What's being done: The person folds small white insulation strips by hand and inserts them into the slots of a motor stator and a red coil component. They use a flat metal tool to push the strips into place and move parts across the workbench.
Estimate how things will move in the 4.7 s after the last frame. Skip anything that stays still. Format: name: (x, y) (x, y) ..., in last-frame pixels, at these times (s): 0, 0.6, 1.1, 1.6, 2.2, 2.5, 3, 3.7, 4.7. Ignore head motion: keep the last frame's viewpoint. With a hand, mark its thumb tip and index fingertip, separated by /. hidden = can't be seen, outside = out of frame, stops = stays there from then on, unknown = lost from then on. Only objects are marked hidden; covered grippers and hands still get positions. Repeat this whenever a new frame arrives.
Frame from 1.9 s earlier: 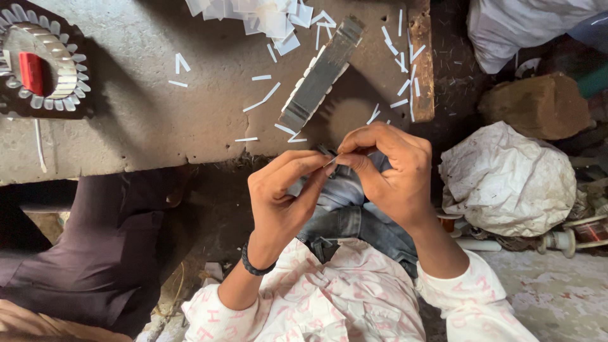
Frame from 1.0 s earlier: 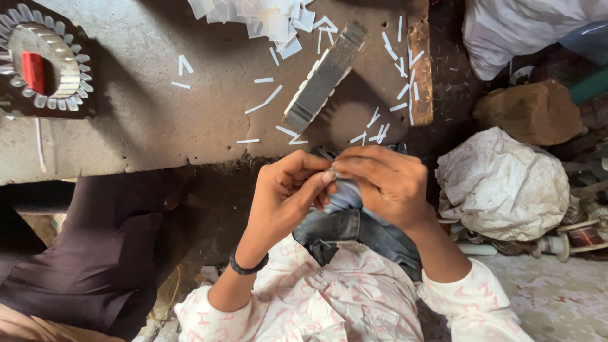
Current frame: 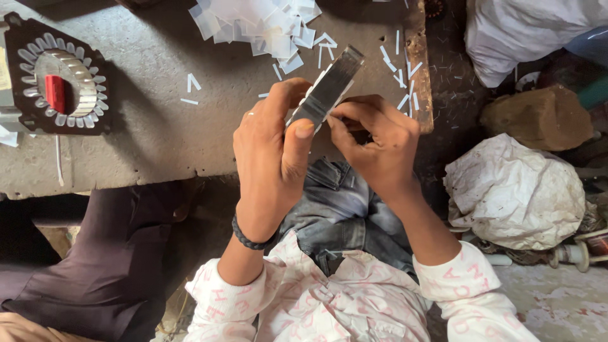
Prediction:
grey laminated stator core: (325, 92) (321, 99) (299, 142) (313, 122) (309, 123) (309, 123) (309, 123) (316, 115) (321, 104)
small white insulation piece: hidden hidden (323, 46) (344, 116) (350, 204) (353, 201) (340, 209) (355, 164) (329, 134)
left hand: (314, 115)/(309, 85) (298, 139)/(305, 99) (265, 194)/(289, 129) (277, 137)/(298, 139) (346, 208)/(345, 197) (346, 207)/(347, 199) (327, 208)/(331, 205) (308, 158)/(291, 139) (327, 115)/(311, 101)
right hand: (331, 118)/(337, 107) (328, 108)/(343, 99) (330, 75)/(315, 52) (348, 163)/(356, 126) (360, 194)/(364, 186) (379, 198)/(367, 193) (361, 198)/(344, 194) (374, 161)/(368, 155) (335, 133)/(338, 126)

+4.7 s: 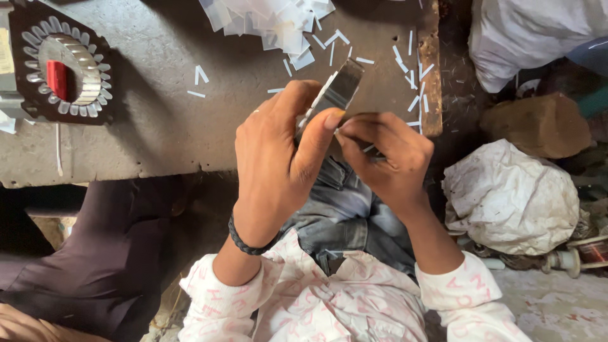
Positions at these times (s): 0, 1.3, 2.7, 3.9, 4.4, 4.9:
grey laminated stator core: (332, 100) (326, 104) (318, 112) (327, 91) (333, 85) (339, 80)
small white insulation piece: hidden hidden hidden hidden (440, 112) (387, 174)
left hand: (341, 110)/(323, 95) (324, 119)/(310, 105) (300, 152)/(278, 99) (317, 89)/(259, 45) (381, 92)/(373, 79) (374, 186)/(374, 173)
right hand: (343, 129)/(347, 123) (331, 121)/(352, 107) (385, 212)/(375, 206) unknown

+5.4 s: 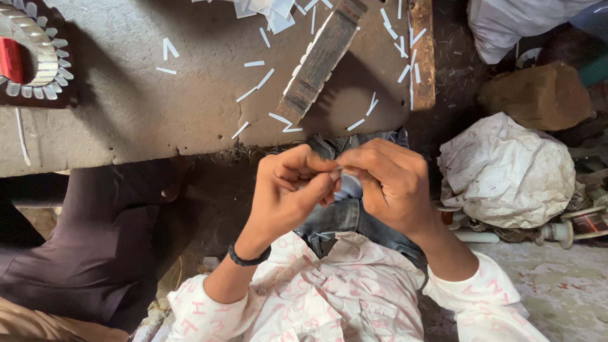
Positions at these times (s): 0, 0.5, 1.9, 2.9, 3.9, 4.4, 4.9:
grey laminated stator core: (322, 59) (322, 59) (300, 98) (338, 37) (323, 63) stops
small white insulation piece: (342, 173) (341, 114) hidden hidden hidden hidden hidden
small white insulation piece: hidden hidden hidden (343, 121) (336, 170) (333, 90) hidden
left hand: (332, 175)/(333, 176) (263, 99)/(253, 91) (269, 120)/(271, 81) (326, 30)/(333, 11) (330, 173)/(333, 172) (264, 132)/(273, 131) (258, 75)/(260, 56)
right hand: (355, 163)/(347, 158) (346, 113)/(354, 103) (339, 52)/(353, 41) (345, 132)/(352, 124) (349, 165)/(345, 157) (346, 90)/(348, 84) (334, 86)/(339, 75)

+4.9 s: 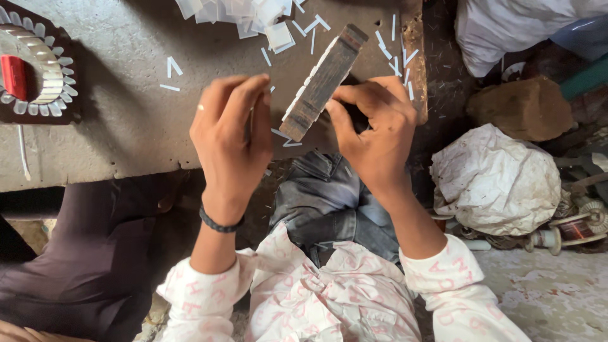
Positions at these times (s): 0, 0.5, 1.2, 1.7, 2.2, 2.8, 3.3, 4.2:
grey laminated stator core: (323, 83) (328, 85) (322, 84) (322, 84) (322, 84) (322, 77) (334, 58) (322, 80)
small white insulation piece: hidden hidden (258, 164) (317, 184) (322, 194) (333, 91) (338, 89) hidden
left hand: (260, 94)/(262, 78) (268, 75)/(266, 53) (247, 169)/(248, 166) (309, 188)/(306, 178) (315, 192)/(318, 193) (298, 127)/(289, 68) (315, 103)/(304, 55) (266, 83)/(254, 43)
right hand: (332, 104)/(336, 95) (341, 89)/(359, 77) (328, 151)/(341, 143) (327, 178)/(329, 174) (333, 191)/(326, 181) (341, 91)/(343, 84) (341, 94)/(349, 78) (352, 58)/(372, 63)

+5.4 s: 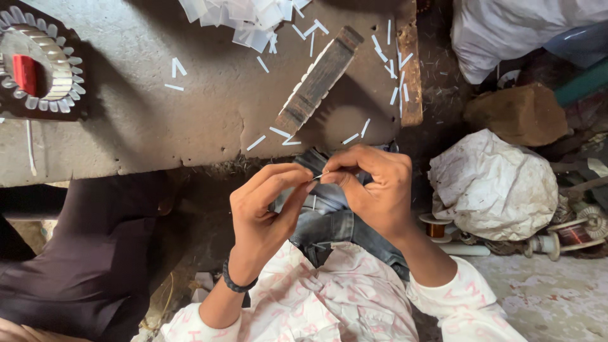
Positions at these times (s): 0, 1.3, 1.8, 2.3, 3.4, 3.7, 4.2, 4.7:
grey laminated stator core: (319, 81) (349, 38) (342, 31) (361, 16) (330, 69) (327, 75) stops
small white insulation piece: (318, 177) (347, 71) (366, 64) (353, 55) hidden hidden hidden hidden
left hand: (309, 181)/(305, 174) (336, 76)/(313, 69) (328, 9)/(320, 25) (354, 32)/(330, 46) (304, 123)/(299, 88) (188, 35)/(180, 14) (173, 5)/(177, 9) (148, 10)/(151, 13)
right hand: (322, 170)/(331, 165) (355, 71)/(363, 64) (370, 66)/(377, 63) (357, 54)/(367, 51) (358, 58)/(378, 59) (363, 58)/(379, 60) (364, 56)/(379, 65) (369, 54)/(382, 59)

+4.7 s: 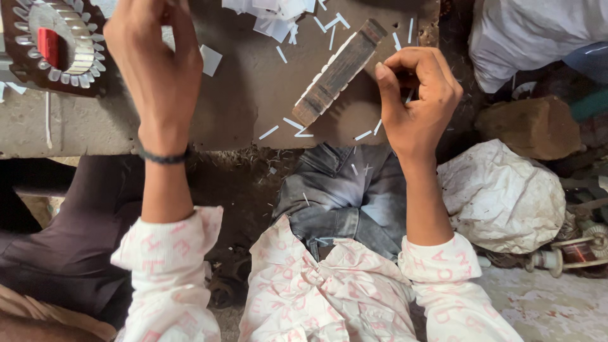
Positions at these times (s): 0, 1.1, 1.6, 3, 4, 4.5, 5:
small white insulation piece: hidden (335, 158) (347, 169) (348, 87) hidden hidden hidden
small white insulation piece: hidden hidden hidden hidden (349, 173) (337, 173) (353, 101)
left hand: (173, 9)/(176, 11) (330, 168)/(322, 146) (341, 175)/(340, 169) (342, 107)/(295, 42) (344, 178)/(338, 169) (335, 177)/(332, 177) (306, 138)/(291, 93)
right hand: (379, 60)/(391, 65) (342, 162)/(355, 132) (364, 159)/(363, 161) (355, 87)/(361, 79) (358, 174)/(359, 161) (344, 177)/(344, 162) (363, 106)/(370, 101)

